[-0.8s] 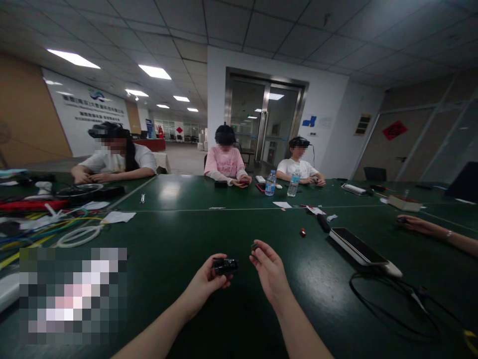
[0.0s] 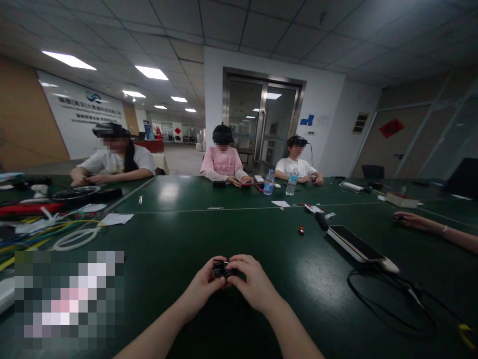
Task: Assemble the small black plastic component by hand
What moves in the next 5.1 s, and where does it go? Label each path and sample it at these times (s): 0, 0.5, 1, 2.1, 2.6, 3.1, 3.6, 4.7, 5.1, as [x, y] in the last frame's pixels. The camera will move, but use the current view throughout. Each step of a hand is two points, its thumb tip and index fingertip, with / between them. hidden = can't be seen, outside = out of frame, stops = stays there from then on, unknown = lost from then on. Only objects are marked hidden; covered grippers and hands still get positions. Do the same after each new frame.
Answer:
left hand: [227, 277]/[227, 261] [224, 273]/[226, 259] [222, 269]/[226, 260] [223, 269]/[225, 261] [222, 269]/[224, 260] [222, 269]/[223, 260] [224, 272]/[223, 258] stops
right hand: [231, 280]/[225, 270] [230, 280]/[225, 260] [232, 276]/[227, 266] stops

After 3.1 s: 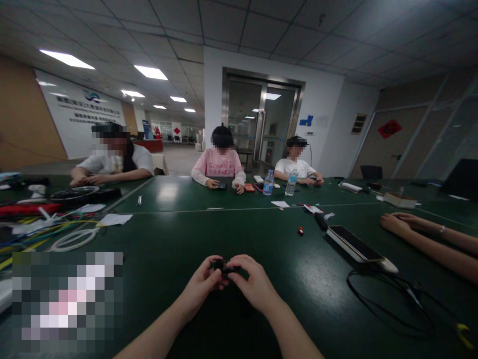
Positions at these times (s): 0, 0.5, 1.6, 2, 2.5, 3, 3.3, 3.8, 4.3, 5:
left hand: [221, 270]/[222, 260] [224, 272]/[223, 259] [226, 275]/[223, 256] [227, 275]/[224, 257] [226, 274]/[223, 254] [226, 276]/[224, 259] [223, 278]/[222, 261] stops
right hand: [231, 275]/[226, 268] [231, 275]/[225, 263] [231, 276]/[226, 267] [233, 276]/[227, 266] [232, 276]/[226, 267] [231, 277]/[226, 267] [229, 279]/[225, 267] [229, 281]/[225, 272] [249, 253]/[249, 244] [255, 250]/[254, 240]

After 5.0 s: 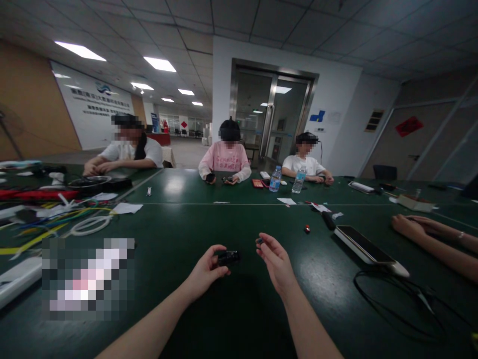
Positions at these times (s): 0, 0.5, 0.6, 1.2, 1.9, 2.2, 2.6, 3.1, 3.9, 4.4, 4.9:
tiny dark insert piece: [260, 241] [249, 248] [248, 248] [234, 257] hidden hidden hidden hidden hidden hidden hidden
right hand: [261, 245]/[261, 235] [250, 251]/[251, 242] [249, 253]/[249, 243] [237, 266]/[234, 257] [237, 272]/[231, 255] [236, 269]/[230, 262] stops

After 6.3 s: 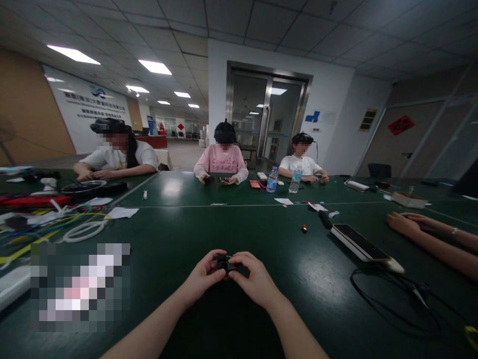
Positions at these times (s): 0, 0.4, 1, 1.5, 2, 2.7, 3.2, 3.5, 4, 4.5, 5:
tiny dark insert piece: hidden hidden [235, 256] [240, 253] [249, 247] [247, 247] [235, 256] hidden hidden hidden hidden
right hand: [232, 274]/[227, 264] [232, 275]/[228, 264] [236, 267]/[233, 258] [242, 258]/[240, 250] [249, 252]/[248, 246] [248, 251]/[247, 245] [237, 262]/[235, 253] [232, 271]/[228, 264] [231, 275]/[228, 256] [233, 270]/[226, 259] [235, 270]/[228, 256]

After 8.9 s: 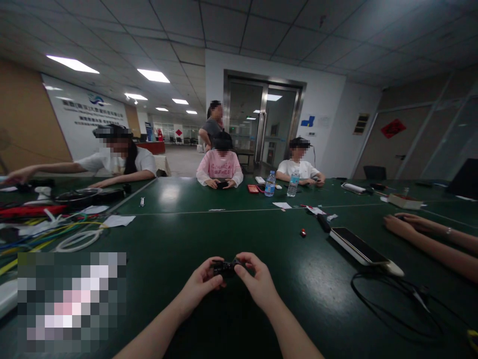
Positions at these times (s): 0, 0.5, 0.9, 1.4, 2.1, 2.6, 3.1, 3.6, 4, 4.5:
tiny dark insert piece: [235, 261] [247, 251] [251, 249] [250, 249] [243, 254] hidden hidden hidden hidden hidden
right hand: [237, 266]/[235, 259] [248, 256]/[247, 251] [252, 253]/[253, 247] [252, 253]/[252, 247] [245, 258]/[243, 250] [230, 279]/[227, 271] [230, 277]/[227, 269] [228, 282]/[225, 267] [231, 279]/[227, 268] [231, 279]/[227, 266]

